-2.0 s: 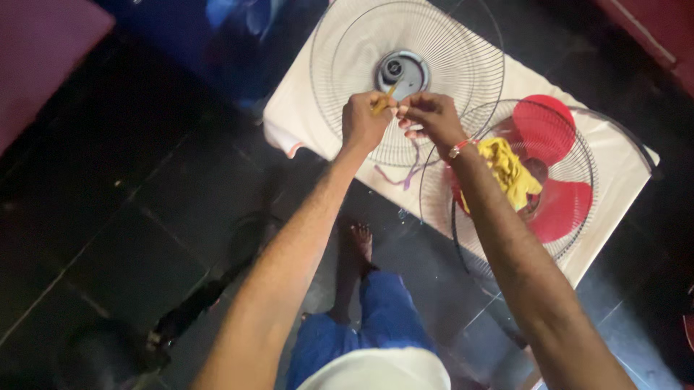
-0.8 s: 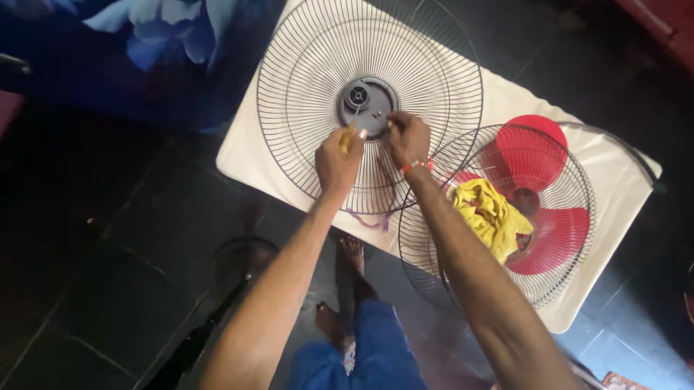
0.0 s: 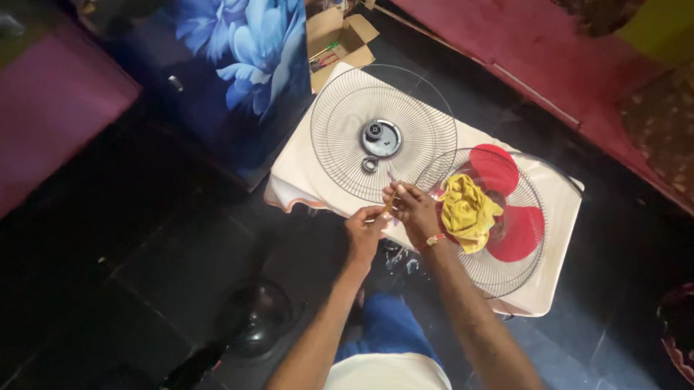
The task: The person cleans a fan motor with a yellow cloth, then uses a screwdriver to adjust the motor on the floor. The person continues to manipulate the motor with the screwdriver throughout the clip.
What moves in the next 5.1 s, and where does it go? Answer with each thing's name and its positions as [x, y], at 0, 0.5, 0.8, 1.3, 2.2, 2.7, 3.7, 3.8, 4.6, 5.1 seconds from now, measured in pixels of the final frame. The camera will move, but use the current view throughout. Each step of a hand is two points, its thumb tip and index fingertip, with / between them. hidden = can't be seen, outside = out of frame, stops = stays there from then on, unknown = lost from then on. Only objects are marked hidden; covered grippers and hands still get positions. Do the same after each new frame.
yellow-handled screwdriver: [388, 206] [380, 202] [374, 193] [373, 164] [373, 156] stops
yellow cloth: [468, 212] [468, 212] [468, 212] [468, 212] [468, 212] [468, 212] [373, 192] [371, 185] [382, 188] [362, 184]
left hand: [385, 217]/[384, 212] [367, 212]/[367, 208] [363, 208]/[362, 201] [358, 184]/[360, 180] [321, 184]/[363, 176] [318, 183]/[361, 172] [364, 180]/[395, 170] [366, 176]/[393, 166] [361, 162]/[366, 144] [348, 148]/[348, 143]
right hand: [401, 190]/[394, 187] [403, 184]/[397, 181] [387, 177]/[387, 175] [382, 193]/[377, 174] [378, 178]/[368, 176] [366, 186]/[360, 178] [379, 199]/[374, 179] [379, 191]/[371, 172] [400, 158]/[378, 149] [438, 161]/[369, 165]

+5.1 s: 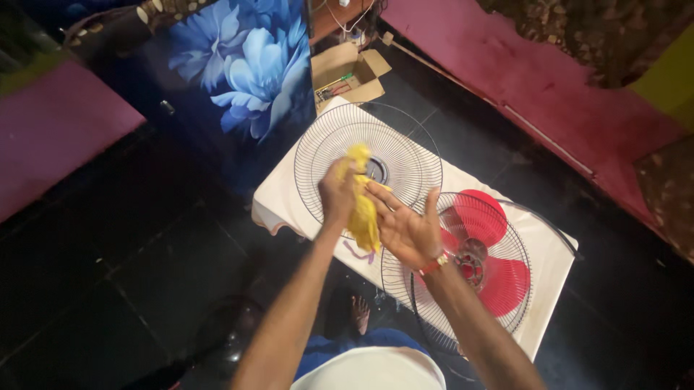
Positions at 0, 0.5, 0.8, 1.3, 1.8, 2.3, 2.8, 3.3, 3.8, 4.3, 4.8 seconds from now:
yellow cloth: [363, 202] [390, 229] [378, 196] [372, 195] [381, 198] [427, 205] [395, 218] [413, 225] [429, 213] [470, 217] [576, 223]
left hand: [352, 164]/[352, 159] [368, 193]/[384, 184] [382, 198]/[378, 186] [362, 178]/[360, 167] [372, 183]/[387, 179] [313, 198]/[380, 180] [364, 209]/[395, 191] [347, 204]/[404, 198] [426, 232]/[425, 197] [440, 234]/[455, 206] [499, 255]/[502, 231]
right hand: [440, 185]/[371, 183] [425, 170]/[388, 151] [367, 200]/[371, 169] [368, 230]/[366, 198] [387, 207]/[392, 171] [440, 188]/[422, 178] [404, 201]/[395, 192] [425, 214]/[404, 210] [436, 203]/[418, 191] [457, 230]/[463, 214] [567, 235]/[578, 226]

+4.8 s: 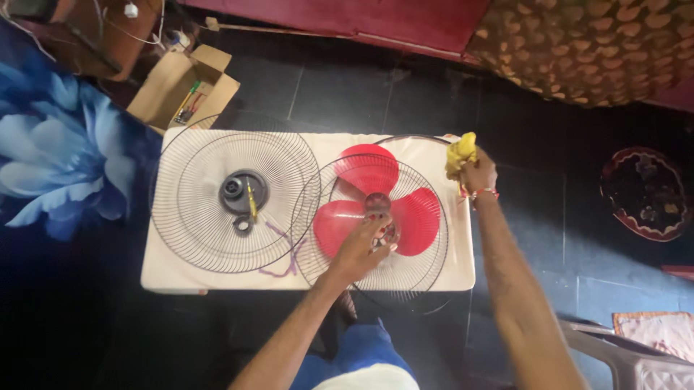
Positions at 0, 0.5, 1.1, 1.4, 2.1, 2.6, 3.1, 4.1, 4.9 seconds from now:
yellow-handled screwdriver: [252, 199] [252, 199] [252, 199] [252, 199] [252, 199] [240, 246] [233, 273] [192, 349] outside
yellow cloth: [461, 156] [432, 164] [446, 214] [446, 214] [446, 214] [446, 214] [446, 214] hidden hidden
small metal screw: hidden hidden hidden hidden hidden [256, 230] [228, 264] [145, 365] outside
left hand: [394, 246]/[389, 217] [370, 238]/[364, 218] [320, 250]/[314, 235] [273, 268]/[261, 256] [254, 244]/[245, 242] [239, 259]/[234, 261] [232, 292]/[224, 290] [188, 380]/[181, 371] outside
right hand: [463, 165]/[469, 150] [440, 174]/[448, 159] [400, 187]/[410, 190] [316, 225]/[316, 218] [281, 237]/[278, 231] [271, 233]/[268, 226] [245, 228]/[249, 227] [139, 357]/[136, 358] outside

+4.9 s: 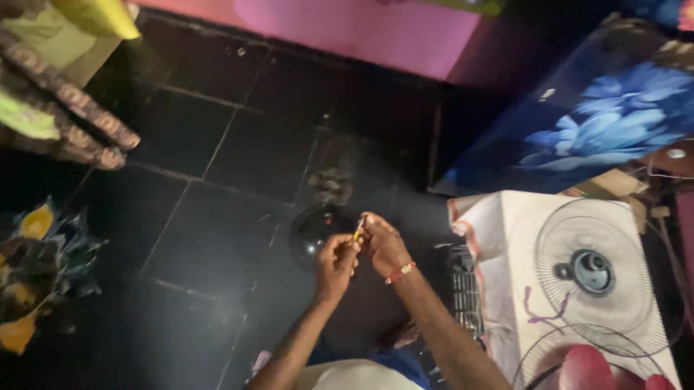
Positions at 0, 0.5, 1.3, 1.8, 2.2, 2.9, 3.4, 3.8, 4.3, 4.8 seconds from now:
yellow-handled screwdriver: [357, 234] [345, 231] [327, 216] [332, 216] [332, 216] [332, 215] stops
small metal screw: [363, 219] [348, 220] hidden hidden hidden hidden [334, 197] stops
left hand: [356, 247]/[355, 243] [342, 242]/[339, 241] [327, 226]/[322, 224] [331, 225]/[326, 222] [331, 225]/[328, 223] [332, 223]/[327, 218] [326, 220]/[325, 214] [327, 216]/[319, 217] [321, 215]/[318, 218] [325, 220]/[324, 218]
right hand: [368, 221]/[362, 217] [353, 215]/[346, 213] [333, 200]/[324, 204] [338, 202]/[330, 205] [338, 202]/[330, 204] [338, 202]/[332, 206] [348, 206]/[352, 203] [340, 202]/[348, 200] stops

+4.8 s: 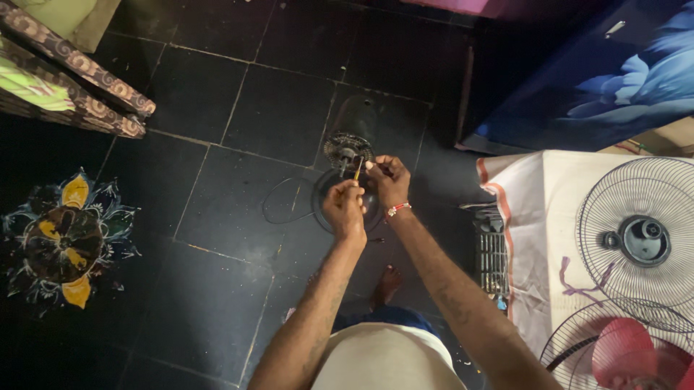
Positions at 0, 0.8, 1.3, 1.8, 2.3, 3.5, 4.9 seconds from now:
right hand: [369, 163]/[376, 162] [370, 162]/[377, 161] [370, 166]/[374, 171] [362, 162]/[364, 170] [360, 163]/[362, 173] [361, 164]/[360, 170] [363, 165]/[365, 174]

